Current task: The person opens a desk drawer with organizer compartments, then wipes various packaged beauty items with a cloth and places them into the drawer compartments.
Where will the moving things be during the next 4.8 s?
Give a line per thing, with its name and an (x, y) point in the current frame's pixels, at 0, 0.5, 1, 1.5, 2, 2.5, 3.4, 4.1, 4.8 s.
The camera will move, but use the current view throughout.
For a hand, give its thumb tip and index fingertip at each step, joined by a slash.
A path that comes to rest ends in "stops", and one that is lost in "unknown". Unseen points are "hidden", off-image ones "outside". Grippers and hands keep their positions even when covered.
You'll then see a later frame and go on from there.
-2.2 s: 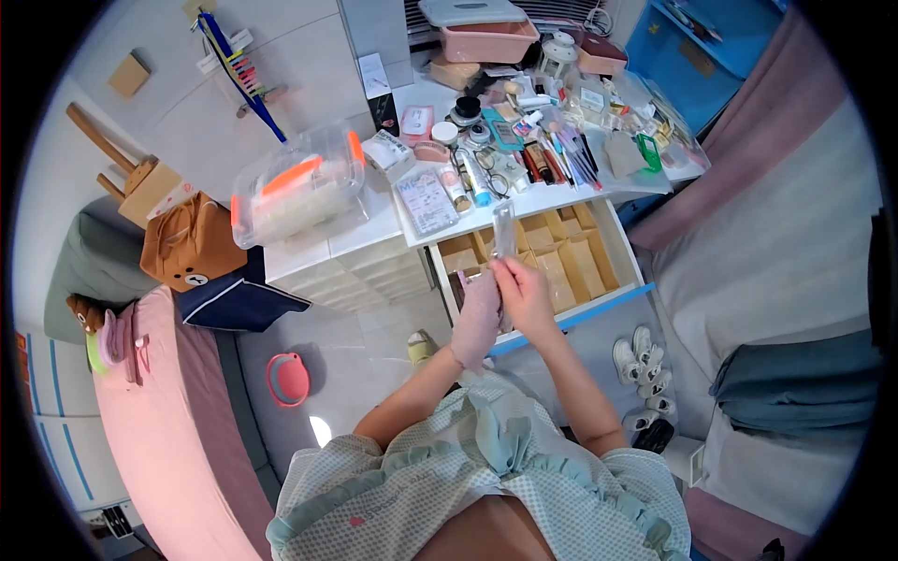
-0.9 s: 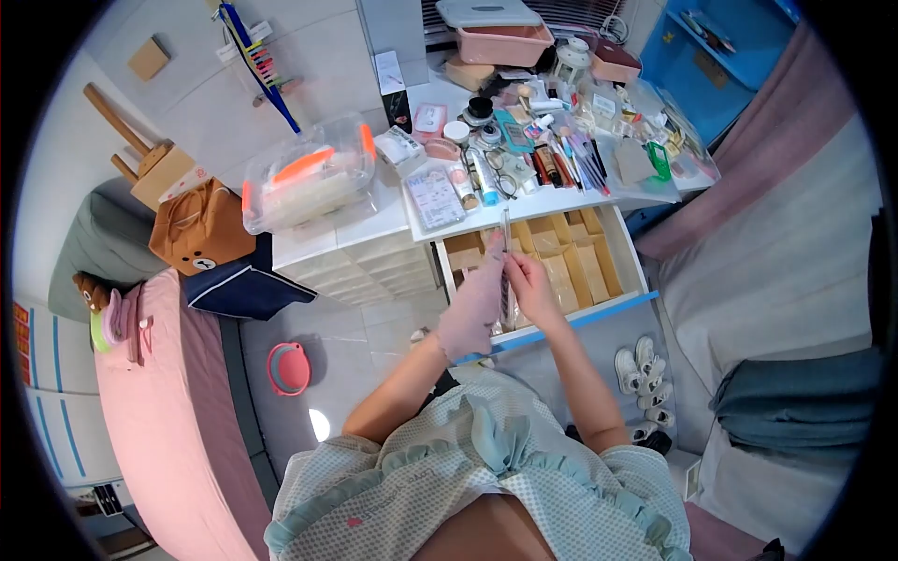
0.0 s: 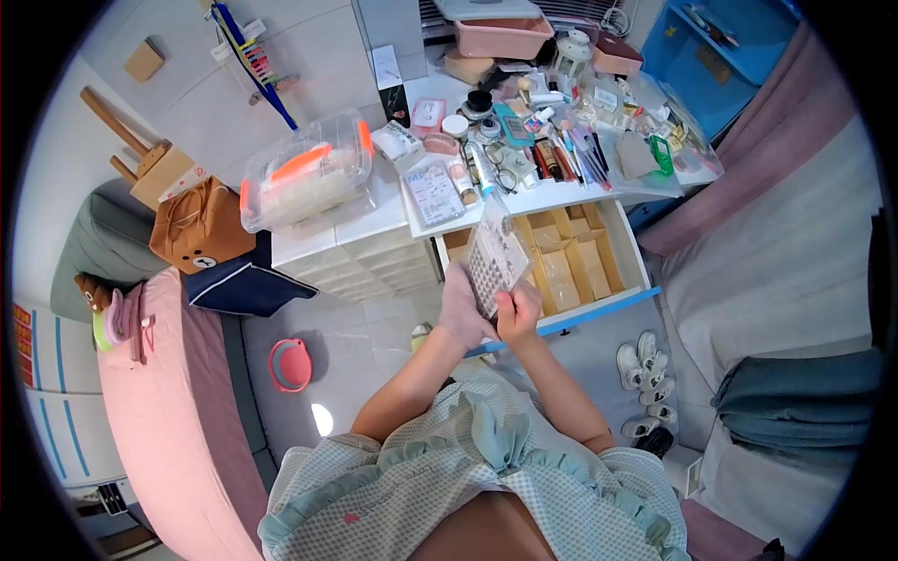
pinkish-gray wiping cloth: (460, 306) (435, 291) (448, 298) (449, 302) (446, 314) (480, 333) (468, 334) (421, 287) (386, 238)
white false eyelash box: (495, 259) (489, 257) (506, 315) (507, 313) (511, 279) (495, 283) (483, 286) (488, 301) (488, 301)
left hand: (470, 260)/(501, 255) (440, 244)/(466, 237) (479, 278)/(484, 271) (483, 279)/(479, 276) (470, 332)/(474, 292) (502, 328)/(496, 336) (489, 331)/(483, 331) (444, 274)/(444, 277) (413, 235)/(402, 233)
right hand: (494, 291)/(503, 300) (558, 274)/(539, 288) (535, 279)/(542, 277) (522, 306)/(527, 293) (531, 293)/(528, 282) (521, 288)/(510, 285) (500, 308)/(483, 295) (469, 269)/(465, 256) (423, 227)/(425, 219)

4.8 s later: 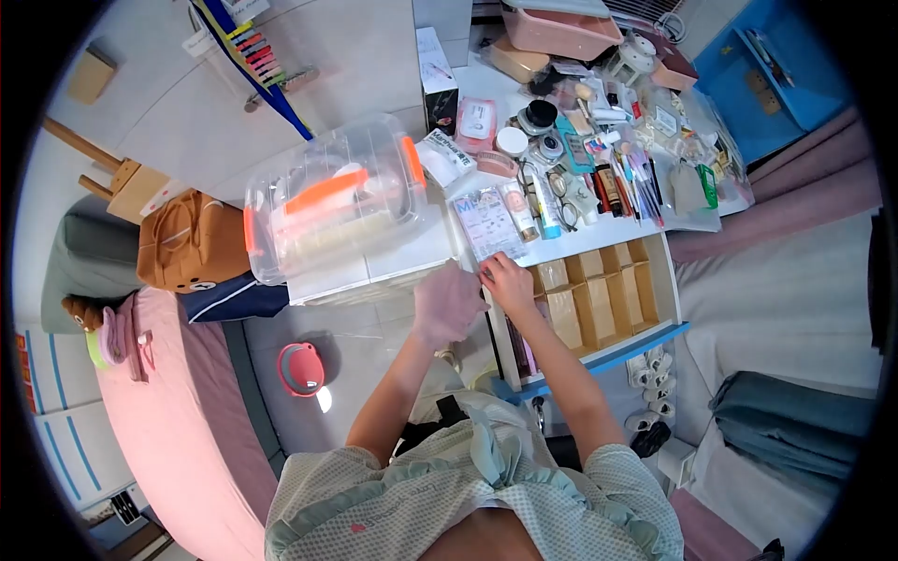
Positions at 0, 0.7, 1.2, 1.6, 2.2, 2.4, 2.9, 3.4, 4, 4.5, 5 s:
pinkish-gray wiping cloth: (449, 302) (460, 308) (504, 332) (520, 379) (527, 422) (534, 452) (515, 409) (477, 440) (462, 486) (465, 489) (446, 520)
pink cartoon false eyelash box: (487, 223) (499, 261) (536, 300) (581, 336) (606, 381) (602, 404) (579, 411) (546, 427) (532, 443) (494, 454) (444, 485)
left hand: (483, 301)/(469, 297) (502, 294)/(497, 277) (504, 298)/(500, 297) (555, 352)/(553, 336) (564, 394)/(564, 378) (568, 426)/(581, 404) (527, 408)/(530, 388) (508, 442)/(516, 423) (493, 474)/(486, 465) (457, 464)/(487, 456) (429, 499)/(474, 500)
right hand: (484, 277)/(487, 269) (545, 291)/(542, 294) (556, 346)/(563, 326) (613, 361)/(606, 341) (644, 395)/(636, 379) (636, 399)/(627, 383) (610, 430)/(602, 415) (580, 434)/(572, 415) (567, 457)/(567, 439) (502, 504)/(507, 499) (451, 529)/(467, 518)

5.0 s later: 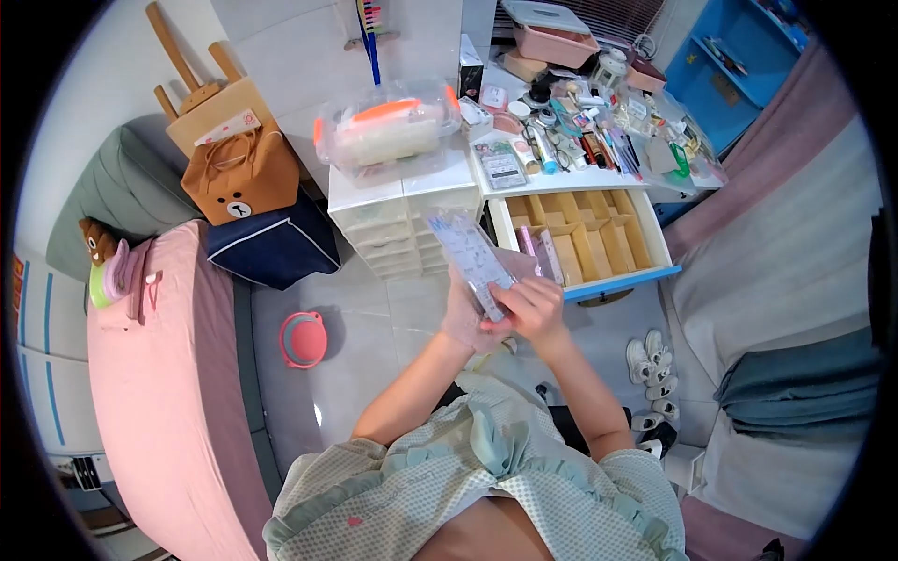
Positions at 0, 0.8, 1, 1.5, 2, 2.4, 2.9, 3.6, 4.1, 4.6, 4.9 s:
pinkish-gray wiping cloth: (474, 302) (445, 279) (434, 275) (439, 267) (461, 291) (481, 320) (427, 281) (432, 288) (472, 298) (503, 273) (529, 287)
pink cartoon false eyelash box: (473, 262) (471, 243) (476, 246) (493, 261) (523, 259) (528, 247) (487, 267) (494, 271) (510, 275) (548, 258) (573, 260)
left hand: (461, 255)/(505, 258) (447, 224)/(476, 229) (439, 220)/(461, 233) (459, 224)/(434, 244) (486, 247)/(482, 266) (491, 274)/(497, 293) (428, 236)/(429, 247) (440, 226)/(479, 224) (491, 270)/(488, 277) (526, 261)/(520, 258) (545, 262)/(549, 278)
right hand: (479, 317)/(498, 289) (491, 309)/(493, 282) (535, 294)/(509, 274) (527, 264)/(520, 267) (556, 251)/(543, 248) (567, 253)/(550, 244) (581, 278)/(589, 260) (527, 274)/(525, 272) (531, 282)/(527, 286) (575, 260)/(574, 240) (590, 263)/(587, 248)

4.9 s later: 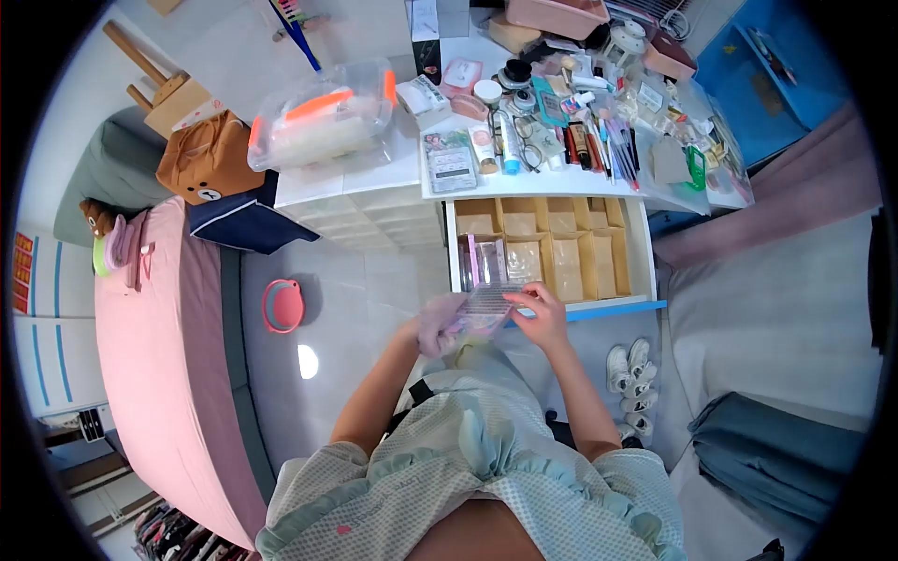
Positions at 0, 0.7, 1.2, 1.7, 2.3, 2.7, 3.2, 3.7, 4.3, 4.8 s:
pinkish-gray wiping cloth: (439, 324) (456, 311) (469, 303) (472, 295) (477, 308) (479, 313) (459, 300) (425, 248) (402, 202) (420, 225)
pink cartoon false eyelash box: (484, 310) (520, 275) (499, 262) (494, 261) stops
green illustrated false eyelash box: (449, 160) (449, 160) (449, 160) (449, 160) (449, 160) (449, 160) (449, 160) (449, 160) (442, 153) (444, 186)
left hand: (465, 297)/(467, 315) (479, 316)/(477, 305) (486, 310)/(486, 307) (490, 282)/(487, 280) (491, 302)/(491, 296) (493, 299)/(495, 301) (472, 283)/(473, 290) (446, 233)/(445, 244) (419, 191)/(420, 194) (438, 222)/(435, 203)
right hand: (513, 311)/(509, 296) (534, 289)/(541, 287) (497, 278)/(508, 276) (508, 280)/(514, 272) (498, 279)/(500, 273) (497, 278)/(499, 272) (506, 274)/(508, 267) (491, 234)/(491, 226) (465, 176)/(479, 179) (475, 202)/(480, 195)

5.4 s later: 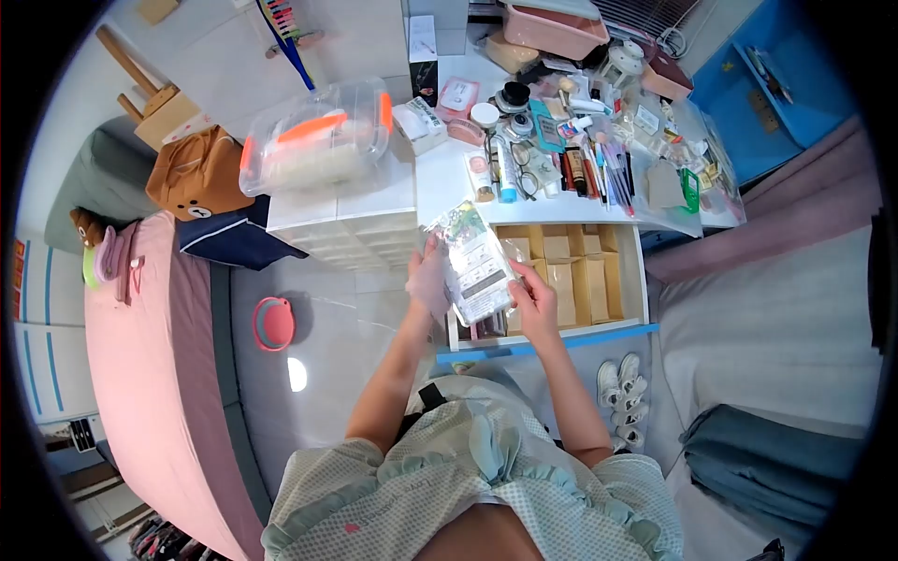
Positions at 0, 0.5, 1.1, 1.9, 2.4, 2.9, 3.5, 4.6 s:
pinkish-gray wiping cloth: (428, 280) (440, 325) (440, 352) (425, 338) (432, 282) (436, 285) (414, 247) (438, 272)
green illustrated false eyelash box: (471, 262) (520, 327) (510, 376) (443, 373) (441, 337) (426, 291) (449, 284) (478, 262)
left hand: (437, 237)/(441, 244) (476, 320)/(467, 292) (475, 337)/(481, 327) (450, 344)/(424, 334) (439, 326)/(433, 286) (438, 325)/(438, 288) (422, 278)/(414, 237) (438, 276)/(448, 284)
right hand: (511, 285)/(509, 263) (570, 324)/(555, 305) (557, 352)/(540, 342) (471, 335)/(461, 336) (459, 302)/(449, 292) (469, 296)/(464, 278) (486, 322)/(487, 292) (479, 335)/(509, 307)

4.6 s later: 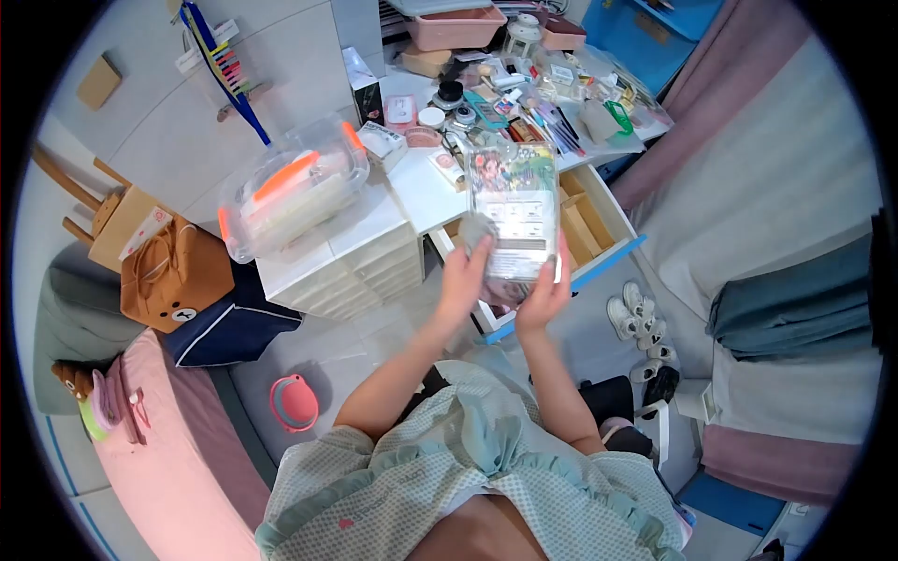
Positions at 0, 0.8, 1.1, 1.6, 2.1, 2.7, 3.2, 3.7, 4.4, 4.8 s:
pinkish-gray wiping cloth: (480, 240) (470, 310) (441, 248) (518, 258) (521, 252) (485, 241) (487, 259) (483, 269) (490, 276) (518, 282)
green illustrated false eyelash box: (512, 215) (510, 257) (524, 238) (501, 246) (494, 246) (516, 249) (534, 243) (496, 228) (510, 250) (510, 251)
left hand: (484, 241)/(490, 249) (468, 264)/(488, 277) (421, 239)/(453, 235) (531, 312)/(525, 253) (537, 301)/(536, 248) (492, 242)/(480, 220) (478, 218)/(477, 245) (456, 245)/(467, 235) (507, 282)/(498, 284) (518, 303)/(519, 282)
right hand: (546, 266)/(556, 235) (555, 237)/(554, 235) (581, 235)/(575, 240) (547, 247)/(541, 247) (542, 250)/(533, 250) (548, 251)/(541, 255) (579, 232)/(570, 233) (552, 233)/(540, 237) (539, 238)/(532, 250) (527, 251)/(530, 261)

